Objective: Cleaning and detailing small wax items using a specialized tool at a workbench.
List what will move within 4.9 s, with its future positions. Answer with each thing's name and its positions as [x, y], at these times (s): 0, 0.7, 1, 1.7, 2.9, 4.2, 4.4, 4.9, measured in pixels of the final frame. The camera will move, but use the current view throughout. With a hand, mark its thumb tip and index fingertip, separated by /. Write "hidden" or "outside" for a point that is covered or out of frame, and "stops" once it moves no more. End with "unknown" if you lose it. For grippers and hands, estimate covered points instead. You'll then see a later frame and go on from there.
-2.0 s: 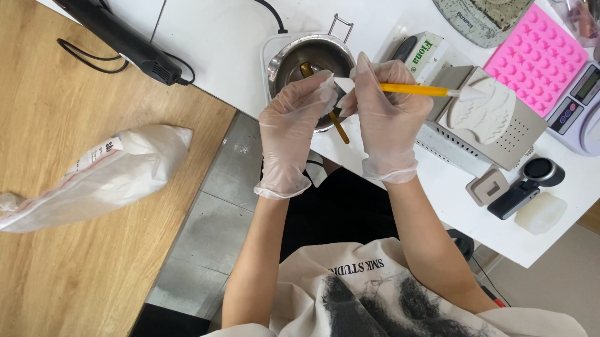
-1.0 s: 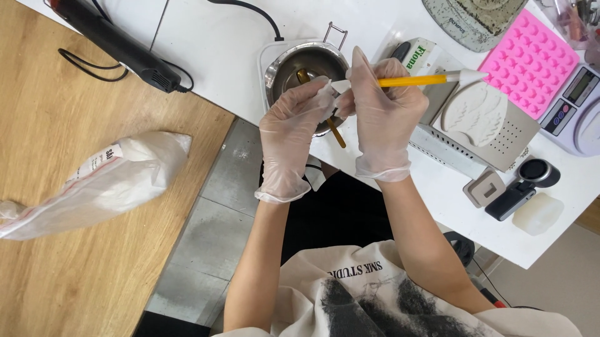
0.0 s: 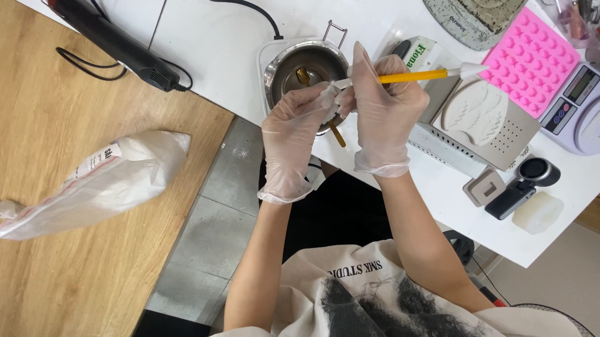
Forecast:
yellow sculpting tool with white tips: [410, 77] [408, 81] [408, 79] [405, 85] [380, 136] [386, 114] [378, 126] [376, 132]
small white wax piece: [331, 97] [331, 99] [330, 98] [326, 97] [320, 91] [310, 91] [313, 92] [314, 97]
left hand: [329, 102]/[325, 89] [327, 98]/[326, 92] [327, 98]/[326, 90] [322, 96]/[321, 87] [314, 94]/[315, 77] [309, 91]/[305, 82] [313, 95]/[309, 79] [315, 97]/[312, 87]
right hand: [358, 55]/[360, 86] [355, 59]/[357, 89] [356, 57]/[359, 87] [350, 64]/[355, 91] [347, 120]/[339, 104] [358, 98]/[367, 96] [346, 113]/[353, 108] [342, 118]/[349, 112]

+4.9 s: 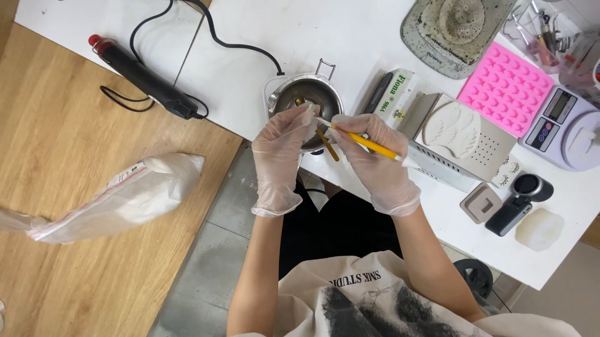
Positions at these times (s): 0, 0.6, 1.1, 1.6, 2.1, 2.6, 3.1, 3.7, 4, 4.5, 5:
yellow sculpting tool with white tips: [367, 143] [370, 138] stops
right hand: [335, 133]/[341, 127] [340, 125]/[345, 123] [341, 124]/[346, 121] [334, 131]/[339, 124] [346, 124]/[349, 121] [344, 126]/[348, 121] [342, 127]/[346, 122] [341, 126]/[344, 120] [340, 125]/[345, 121] [341, 127]/[345, 122] [338, 131]/[342, 123]

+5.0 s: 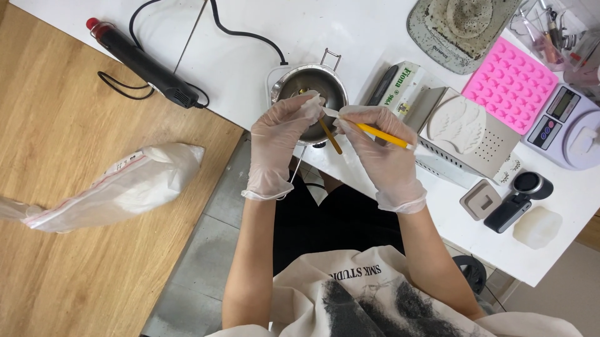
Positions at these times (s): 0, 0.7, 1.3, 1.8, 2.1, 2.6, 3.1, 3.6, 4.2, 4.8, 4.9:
right hand: [343, 127]/[347, 118] [347, 121]/[349, 115] [349, 120]/[356, 117] [343, 123]/[350, 120] [341, 122]/[348, 119] [341, 121]/[347, 115] [340, 118]/[342, 112] [340, 116]/[344, 113] [348, 112]/[352, 111] [339, 120]/[345, 118] [344, 118]/[352, 118]

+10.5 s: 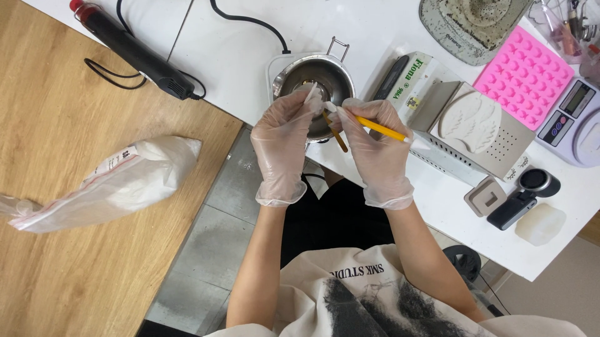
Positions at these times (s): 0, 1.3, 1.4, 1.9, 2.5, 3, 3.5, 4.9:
right hand: [344, 114]/[349, 112] [342, 119]/[349, 116] [341, 119]/[348, 114] [341, 120]/[348, 115] [342, 120]/[349, 116] [341, 117]/[348, 115] [348, 116]/[354, 114] [354, 106]/[357, 106]

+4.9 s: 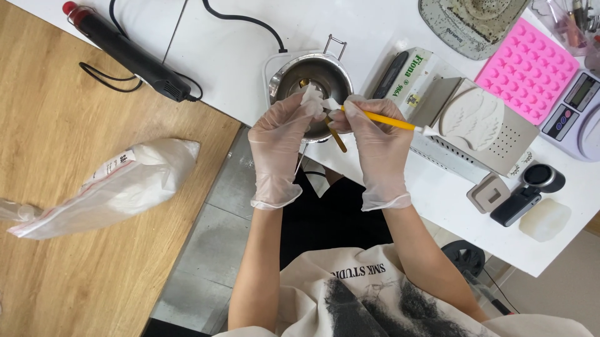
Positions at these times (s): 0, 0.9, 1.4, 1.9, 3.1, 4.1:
right hand: [352, 107]/[355, 107] [345, 110]/[350, 105] [338, 116]/[344, 110] [340, 112]/[345, 105] stops

